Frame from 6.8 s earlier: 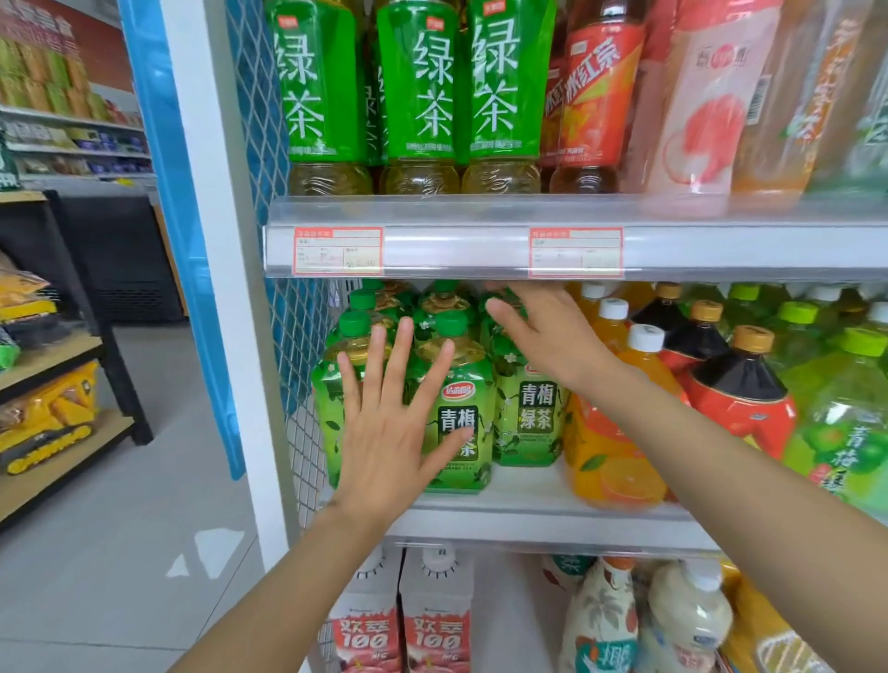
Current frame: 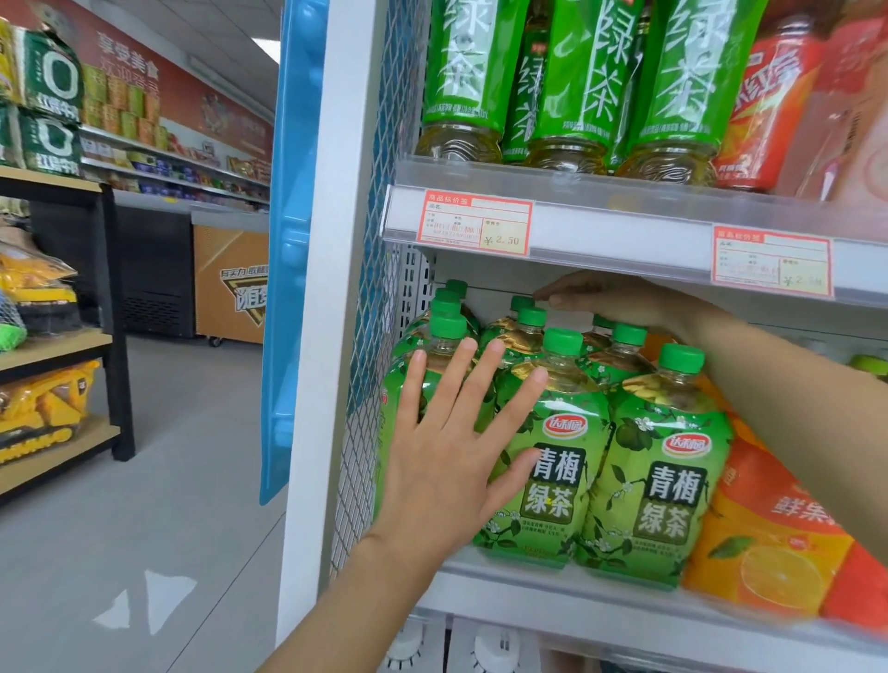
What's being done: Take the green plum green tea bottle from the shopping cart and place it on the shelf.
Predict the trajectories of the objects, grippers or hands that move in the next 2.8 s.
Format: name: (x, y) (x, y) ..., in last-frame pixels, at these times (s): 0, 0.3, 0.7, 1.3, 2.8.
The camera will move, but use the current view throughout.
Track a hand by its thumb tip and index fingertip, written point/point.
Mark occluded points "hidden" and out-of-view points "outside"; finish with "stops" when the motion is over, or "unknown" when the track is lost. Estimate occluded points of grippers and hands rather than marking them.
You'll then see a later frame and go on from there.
green tea bottle with yellow cap: (690, 58) (690, 58) (690, 58) (717, 61) (696, 56)
green tea bottle with yellow cap: (587, 62) (587, 62) (587, 62) (587, 62) (558, 52)
left hand: (530, 437)/(527, 364) (523, 412)/(523, 354) (534, 135)/(526, 89) (489, 117)/outside (569, 127)/(549, 9)
right hand: (552, 305)/(536, 301) (630, 305)/(609, 300) (818, 133)/(767, 177) (663, 75)/(743, 21) (660, 111)/(719, 80)

